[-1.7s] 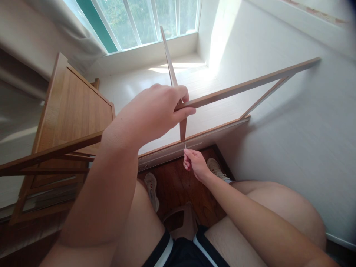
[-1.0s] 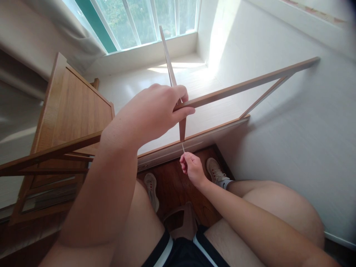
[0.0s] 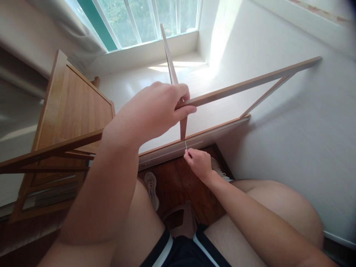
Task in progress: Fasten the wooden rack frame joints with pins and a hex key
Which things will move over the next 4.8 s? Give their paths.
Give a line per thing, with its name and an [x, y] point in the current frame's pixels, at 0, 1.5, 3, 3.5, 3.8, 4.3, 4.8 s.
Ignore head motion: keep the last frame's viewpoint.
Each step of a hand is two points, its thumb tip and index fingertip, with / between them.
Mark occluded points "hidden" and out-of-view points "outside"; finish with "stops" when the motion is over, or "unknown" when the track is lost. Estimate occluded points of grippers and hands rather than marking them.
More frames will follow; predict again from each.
right hand: [187, 151]/[190, 159] [184, 150]/[184, 159] [146, 212]/[156, 217] [165, 175]/[170, 181] [182, 154]/[185, 160] [185, 152]/[183, 159] [186, 151]/[182, 158]

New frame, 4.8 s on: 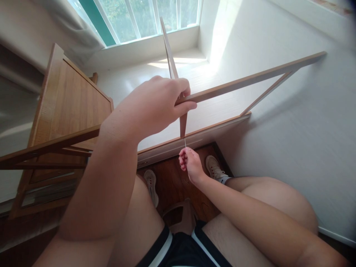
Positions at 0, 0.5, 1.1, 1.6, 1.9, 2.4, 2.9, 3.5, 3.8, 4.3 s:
right hand: [186, 148]/[182, 155] [185, 150]/[181, 158] [188, 148]/[189, 158] [187, 149]/[189, 157] [186, 149]/[188, 157] [185, 149]/[187, 156] [185, 148]/[185, 159] [183, 150]/[181, 161] [183, 153]/[188, 163] [186, 150]/[189, 157]

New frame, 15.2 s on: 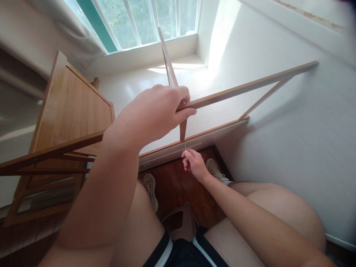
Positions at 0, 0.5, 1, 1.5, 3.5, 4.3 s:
left hand: [194, 111]/[186, 111] [193, 110]/[186, 109] [193, 110]/[185, 110] [193, 110]/[185, 110] [196, 112]/[184, 103] [208, 116]/[186, 109]

